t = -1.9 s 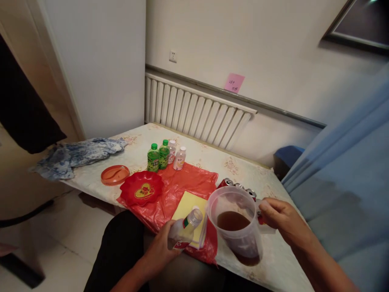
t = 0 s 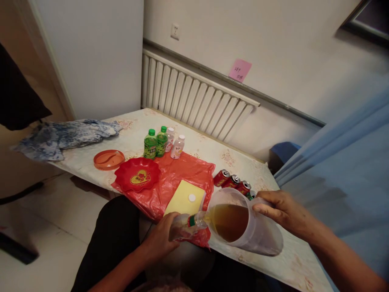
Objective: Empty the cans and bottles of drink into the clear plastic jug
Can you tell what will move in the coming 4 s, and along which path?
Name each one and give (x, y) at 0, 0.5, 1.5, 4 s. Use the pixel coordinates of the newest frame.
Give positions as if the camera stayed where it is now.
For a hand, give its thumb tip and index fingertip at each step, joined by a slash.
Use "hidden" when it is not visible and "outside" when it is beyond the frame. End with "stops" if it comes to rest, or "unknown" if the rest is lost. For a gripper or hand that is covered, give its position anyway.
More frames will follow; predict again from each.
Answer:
clear plastic jug: (243, 222) (243, 222) (242, 222) (202, 160)
clear bottle with red, white and green label: (187, 225) (187, 226) (186, 227) (174, 217)
left hand: (178, 240)/(181, 216) (178, 241)/(181, 216) (177, 242)/(180, 218) (171, 234)/(173, 209)
right hand: (251, 205)/(265, 215) (249, 204)/(263, 215) (247, 205)/(263, 215) (194, 200)/(195, 190)

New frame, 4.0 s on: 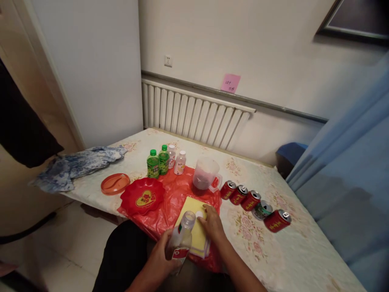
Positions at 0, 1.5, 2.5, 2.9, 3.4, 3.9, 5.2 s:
clear bottle with red, white and green label: (181, 240) (197, 244) (266, 226) (279, 233) (275, 221) (273, 220) (271, 219)
white bottle cap: (199, 214) (206, 222) (285, 211) (299, 221) (294, 211) (286, 206) (285, 206)
left hand: (180, 261)/(180, 231) (191, 263)/(192, 233) (198, 221)/(198, 219) (196, 223)/(197, 220) stops
right hand: (201, 218)/(201, 207) (207, 241)/(206, 212) (265, 225)/(269, 215) (278, 231)/(283, 226) (274, 219)/(281, 220) (263, 223)/(271, 224) (258, 220)/(267, 224)

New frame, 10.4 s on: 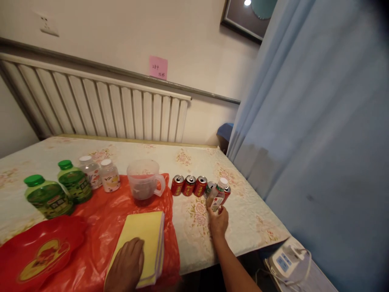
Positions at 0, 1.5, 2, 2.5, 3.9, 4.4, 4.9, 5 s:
small clear bottle with white and yellow label: (110, 176) (108, 177) (106, 191) (104, 212) (129, 228) (111, 206) (119, 205) (121, 204)
small white bottle cap: (106, 162) (104, 166) (99, 177) (92, 193) (130, 212) (110, 190) (121, 190) (123, 189)
left hand: (141, 250)/(143, 242) (116, 174)/(103, 167) unknown

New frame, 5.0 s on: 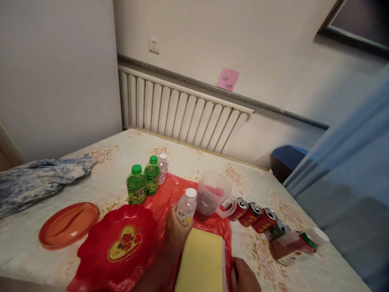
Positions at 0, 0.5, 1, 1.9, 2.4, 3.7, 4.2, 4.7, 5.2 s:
clear plastic jug: (213, 194) (213, 194) (213, 194) (213, 194) (213, 194) hidden (234, 206) (236, 217) (236, 215)
small clear bottle with white and yellow label: (186, 208) (188, 209) (191, 211) (193, 216) (190, 212) (184, 205) (190, 209) stops
small white bottle cap: (191, 193) (196, 196) (202, 204) (210, 213) (213, 226) (203, 257) stops
right hand: (233, 266)/(229, 265) (233, 246)/(231, 248) (197, 209)/(199, 197) (204, 218)/(206, 200) (210, 230)/(208, 218) unknown

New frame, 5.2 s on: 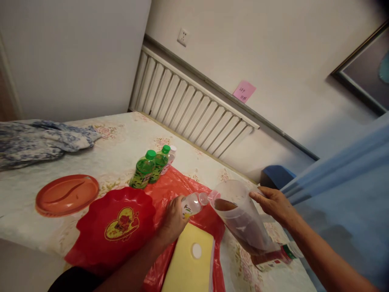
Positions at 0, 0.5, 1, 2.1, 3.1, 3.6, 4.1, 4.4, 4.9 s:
clear plastic jug: (241, 217) (241, 215) (242, 215) (243, 215) (230, 209) (214, 191) stops
small clear bottle with white and yellow label: (192, 205) (192, 205) (192, 205) (192, 205) (190, 201) (187, 198) (188, 199) (190, 200) (193, 207)
right hand: (249, 193)/(259, 204) (247, 191)/(254, 200) (246, 189)/(254, 200) (247, 188)/(257, 199) (252, 188)/(259, 203) (237, 187)/(238, 195) (241, 200)/(235, 206) (210, 246)/(211, 235) (201, 255)/(197, 243)

